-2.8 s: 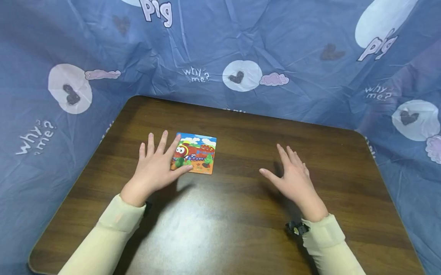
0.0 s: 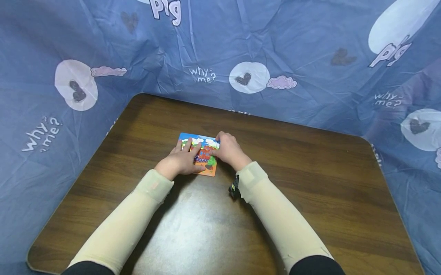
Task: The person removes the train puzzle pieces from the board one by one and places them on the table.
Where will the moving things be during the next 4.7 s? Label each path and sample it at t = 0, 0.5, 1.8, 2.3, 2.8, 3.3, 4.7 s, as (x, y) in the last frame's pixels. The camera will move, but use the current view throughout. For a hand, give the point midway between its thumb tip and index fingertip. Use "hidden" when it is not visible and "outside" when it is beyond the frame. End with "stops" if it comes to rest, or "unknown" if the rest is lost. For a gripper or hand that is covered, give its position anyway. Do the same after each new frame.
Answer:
puzzle piece with white cloud and red train section: (212, 146) (212, 144) (216, 141) (231, 144) (247, 147) (264, 153) (272, 157)
right hand: (211, 146) (211, 144) (218, 138) (233, 140) (248, 144) (265, 149) (270, 154)

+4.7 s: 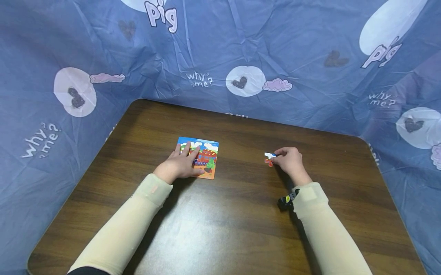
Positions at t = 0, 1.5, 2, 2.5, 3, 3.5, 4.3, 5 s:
right hand: (269, 156) (272, 154) (262, 152) (243, 149) (226, 148) (211, 148) (201, 149) (198, 151)

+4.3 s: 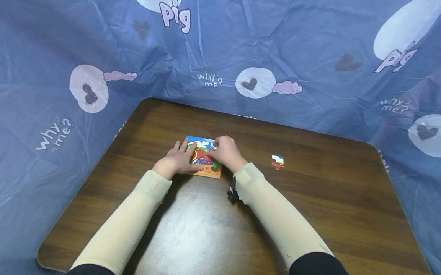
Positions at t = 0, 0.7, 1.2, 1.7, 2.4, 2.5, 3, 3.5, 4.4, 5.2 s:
puzzle piece with blue sky, cloud and green tabs: (205, 144) (205, 144) (204, 145) (206, 144) (203, 144) (203, 144) (203, 144) (202, 144) (213, 142) (233, 146)
right hand: (208, 149) (206, 150) (206, 150) (208, 147) (208, 145) (208, 145) (208, 145) (208, 145) (216, 141) (235, 143)

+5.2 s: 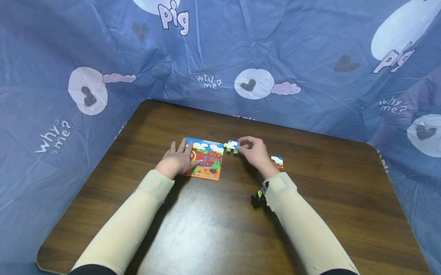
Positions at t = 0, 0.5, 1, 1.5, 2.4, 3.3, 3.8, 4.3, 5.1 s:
puzzle piece with blue sky, cloud and green tabs: (232, 147) (245, 150) (255, 153) (257, 156) stops
right hand: (234, 144) (247, 147) (256, 151) (258, 154) (256, 155) (255, 148) (244, 144) (230, 144) (215, 145)

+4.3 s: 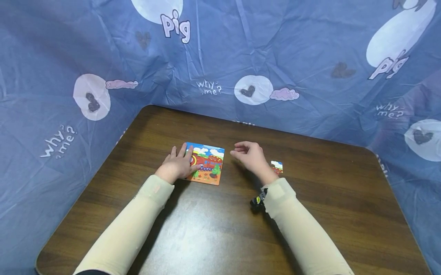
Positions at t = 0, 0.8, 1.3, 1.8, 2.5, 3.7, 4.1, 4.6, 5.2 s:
right hand: (231, 148) (215, 149) (207, 151) (197, 153) (193, 155) (193, 152) (194, 146) (197, 146) (199, 145)

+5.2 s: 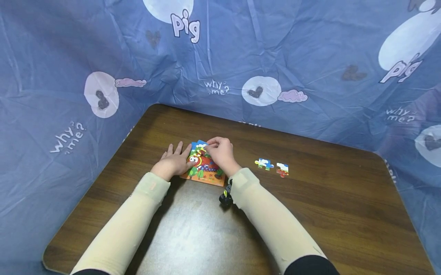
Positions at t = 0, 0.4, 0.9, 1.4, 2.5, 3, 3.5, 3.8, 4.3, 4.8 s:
corner puzzle piece with sky and green hill: (201, 147) (217, 146) (234, 151) (243, 156) (243, 156) (243, 158) (243, 158) (242, 159) hidden hidden
right hand: (205, 145) (219, 144) (234, 146) (243, 151) (240, 153) (240, 155) (240, 154) (237, 153) (227, 156) (221, 160)

